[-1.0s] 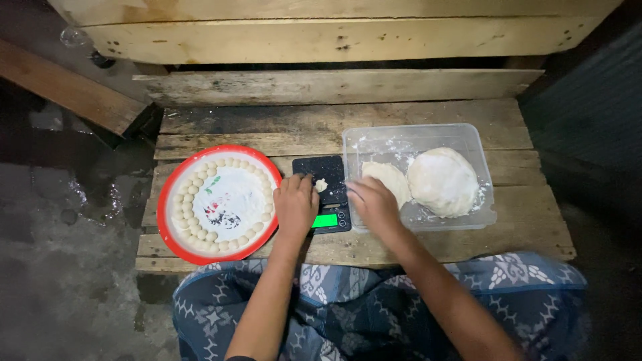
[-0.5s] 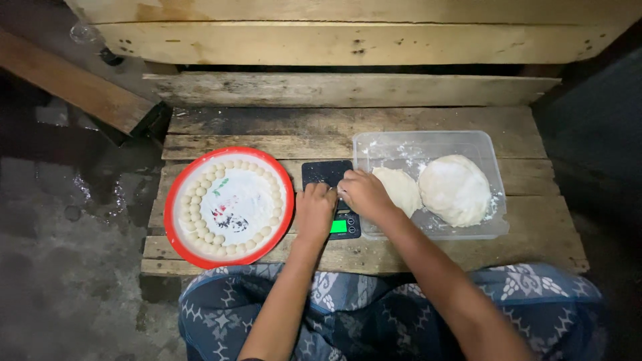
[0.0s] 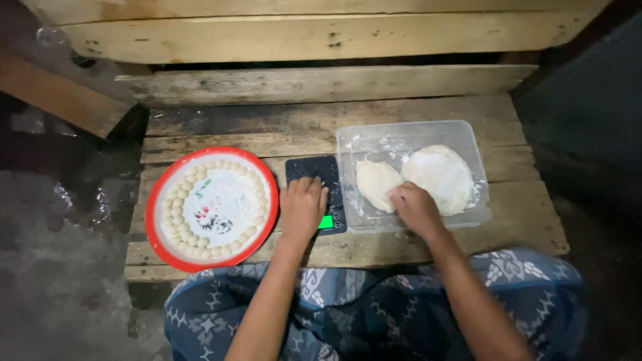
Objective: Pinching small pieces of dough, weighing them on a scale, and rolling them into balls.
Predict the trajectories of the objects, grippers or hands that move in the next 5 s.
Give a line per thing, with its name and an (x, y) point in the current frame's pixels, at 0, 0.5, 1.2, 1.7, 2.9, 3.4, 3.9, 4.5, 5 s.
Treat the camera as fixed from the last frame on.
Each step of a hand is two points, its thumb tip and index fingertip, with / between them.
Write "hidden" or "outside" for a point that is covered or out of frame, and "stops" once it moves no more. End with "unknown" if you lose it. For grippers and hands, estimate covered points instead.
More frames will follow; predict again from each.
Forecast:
left hand: (325, 191)/(319, 182) (306, 194)/(305, 190) (294, 195)/(292, 196) (296, 196)/(293, 194) (292, 190)/(291, 190) (294, 194)/(289, 190) (299, 204)/(294, 204) (302, 195)/(300, 194) (294, 189)/(291, 185)
right hand: (388, 194)/(388, 198) (403, 209)/(404, 206) (390, 219)/(400, 209) (391, 217)/(397, 206) (317, 185)/(322, 182) (394, 220)/(400, 212) (396, 215)/(400, 206) (401, 207)/(403, 210) (336, 197)/(346, 182)

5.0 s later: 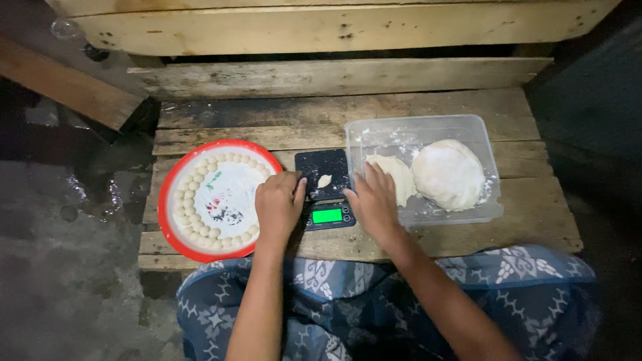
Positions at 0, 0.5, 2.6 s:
left hand: (304, 181)/(301, 177) (292, 176)/(290, 175) (387, 258)/(398, 243)
right hand: (345, 190)/(355, 175) (311, 197)/(311, 194) (389, 273)/(408, 236)

